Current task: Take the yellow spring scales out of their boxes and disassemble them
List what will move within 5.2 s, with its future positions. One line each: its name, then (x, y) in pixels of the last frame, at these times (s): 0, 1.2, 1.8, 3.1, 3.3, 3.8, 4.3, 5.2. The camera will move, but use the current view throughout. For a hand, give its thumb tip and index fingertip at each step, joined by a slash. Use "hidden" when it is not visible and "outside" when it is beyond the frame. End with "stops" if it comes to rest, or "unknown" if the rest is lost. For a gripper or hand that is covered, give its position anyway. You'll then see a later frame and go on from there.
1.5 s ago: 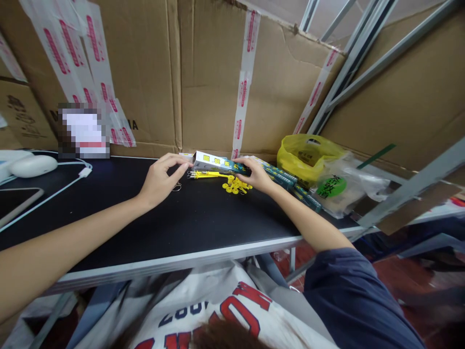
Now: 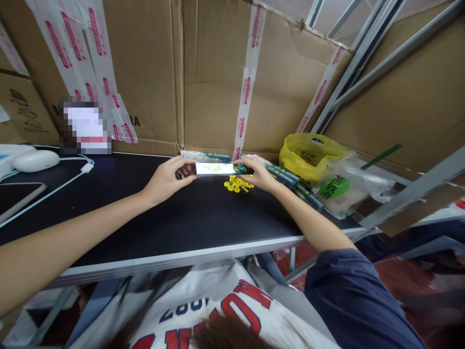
long white and green box: (222, 169) (224, 162) (232, 166) (276, 162) stops
yellow spring scale: hidden (200, 175) (201, 175) (205, 157) (207, 157) (211, 166) (202, 180) (202, 187)
small yellow adjusting knob: hidden hidden hidden (233, 151) (234, 153) (244, 164) (239, 172) (230, 185)
yellow end cap: hidden hidden hidden (228, 152) (229, 154) (238, 164) (224, 182) (225, 186)
left hand: (196, 177)/(199, 165) (200, 182)/(198, 172) (203, 181)/(198, 182) (185, 159)/(185, 165) (188, 160)/(186, 166) (190, 159)/(190, 175) (186, 160)/(188, 174) (205, 192)/(210, 182)
right hand: (238, 175)/(232, 164) (251, 160)/(242, 149) (253, 166)/(247, 155) (277, 165)/(280, 160) (272, 159)/(275, 154) (232, 162)/(232, 159) (223, 178)/(223, 180) (226, 174)/(225, 176)

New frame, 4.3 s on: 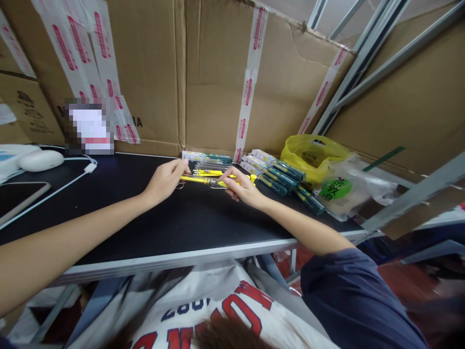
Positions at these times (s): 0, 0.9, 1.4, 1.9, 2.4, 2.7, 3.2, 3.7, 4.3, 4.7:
yellow spring scale: (203, 180) (203, 188) (200, 186) (203, 186) (200, 185) (197, 190) (199, 189) (201, 184) stops
small yellow adjusting knob: (239, 173) (231, 186) (226, 183) (227, 185) (226, 184) (223, 190) (224, 189) stops
yellow end cap: (225, 183) (226, 187) (221, 184) (223, 186) (221, 184) (218, 190) (219, 190) (222, 184) stops
left hand: (188, 161)/(190, 175) (206, 193)/(211, 183) (203, 188)/(206, 183) (203, 191)/(206, 181) (199, 185)/(203, 183) (198, 186)/(198, 192) (201, 187)/(202, 189) (203, 190)/(207, 177) (200, 186)/(202, 181) (199, 187)/(202, 184)
right hand: (223, 179)/(224, 181) (227, 175)/(226, 177) (225, 179)/(223, 175) (225, 177)/(230, 195) (224, 186)/(226, 186) (223, 192)/(222, 194) (221, 190)/(224, 188) (225, 176)/(230, 193) (224, 182)/(227, 186) (226, 188)/(224, 189)

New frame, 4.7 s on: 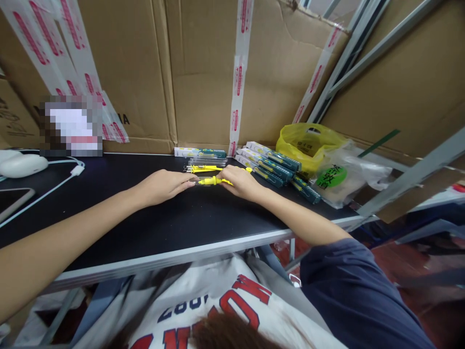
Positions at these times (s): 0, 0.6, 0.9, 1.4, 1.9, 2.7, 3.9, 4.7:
right hand: (221, 182)/(219, 184) (216, 175)/(219, 191) (217, 181)/(220, 181) (221, 182)/(218, 183) (215, 173)/(218, 191) (216, 188)/(217, 177) (216, 185)/(220, 174) (219, 183)/(219, 179)

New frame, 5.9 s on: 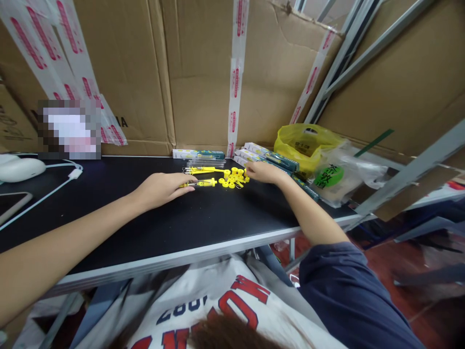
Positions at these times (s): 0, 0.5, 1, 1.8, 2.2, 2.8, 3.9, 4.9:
yellow spring scale: (189, 184) (189, 184) (190, 189) (191, 180) (187, 182) (183, 185) (183, 184) (182, 191)
metal hanging ring: hidden hidden (202, 186) (212, 180) (205, 181) (199, 182) (203, 183) (203, 189)
yellow end cap: (213, 182) (213, 183) (215, 188) (213, 170) (206, 167) (202, 169) (202, 176) (200, 185)
left hand: (193, 188)/(195, 181) (193, 190)/(195, 179) (195, 192)/(193, 187) (191, 186)/(198, 172) (190, 185)/(198, 169) (190, 184)/(196, 169) (195, 185)/(191, 182) (195, 190)/(197, 184)
right hand: (247, 171)/(247, 174) (249, 186)/(250, 185) (215, 198)/(212, 181) (214, 180)/(219, 174) (203, 176)/(207, 176) (197, 182)/(202, 184) (199, 177)/(201, 179) (198, 185)/(198, 185)

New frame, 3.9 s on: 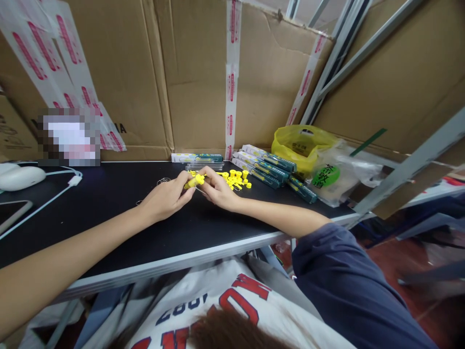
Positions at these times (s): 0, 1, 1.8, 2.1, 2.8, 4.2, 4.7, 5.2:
yellow spring scale: (182, 188) (181, 195) (179, 201) (169, 198) (177, 202) (181, 200) (191, 196) (192, 197)
metal hanging ring: (201, 186) (201, 192) (204, 191) (205, 190) (169, 179) hidden hidden hidden
yellow end cap: (200, 179) (198, 188) (206, 196) (198, 191) (209, 202) (211, 196) (221, 193) (219, 195)
left hand: (193, 189)/(190, 186) (194, 194)/(195, 187) (198, 203)/(197, 198) (191, 197)/(188, 192) (200, 205)/(199, 200) (164, 185)/(167, 188) (183, 184)/(185, 185) (190, 203)/(192, 194)
right hand: (197, 180)/(199, 182) (196, 188)/(196, 189) (195, 184)/(197, 185) (198, 182)/(200, 183) (168, 175)/(166, 176) (205, 202)/(203, 196) stops

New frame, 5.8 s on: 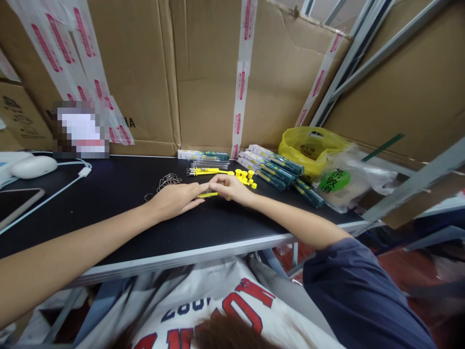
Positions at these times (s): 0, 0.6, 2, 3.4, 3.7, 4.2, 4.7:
yellow spring scale: (190, 197) (181, 201) (168, 195) stops
yellow end cap: (225, 194) (226, 194) (223, 195) (214, 189) (217, 191) (214, 184) (211, 186)
left hand: (202, 200)/(210, 186) (201, 201)/(209, 196) (195, 194)/(199, 190) (196, 194)/(200, 187) (197, 194)/(200, 188) (215, 222)/(204, 222) (216, 223)/(207, 216)
right hand: (208, 185)/(211, 190) (218, 178)/(213, 187) (217, 186)/(218, 190) (211, 181)/(218, 185) (211, 193)/(217, 188) (212, 176)/(219, 179) (209, 177)/(216, 181)

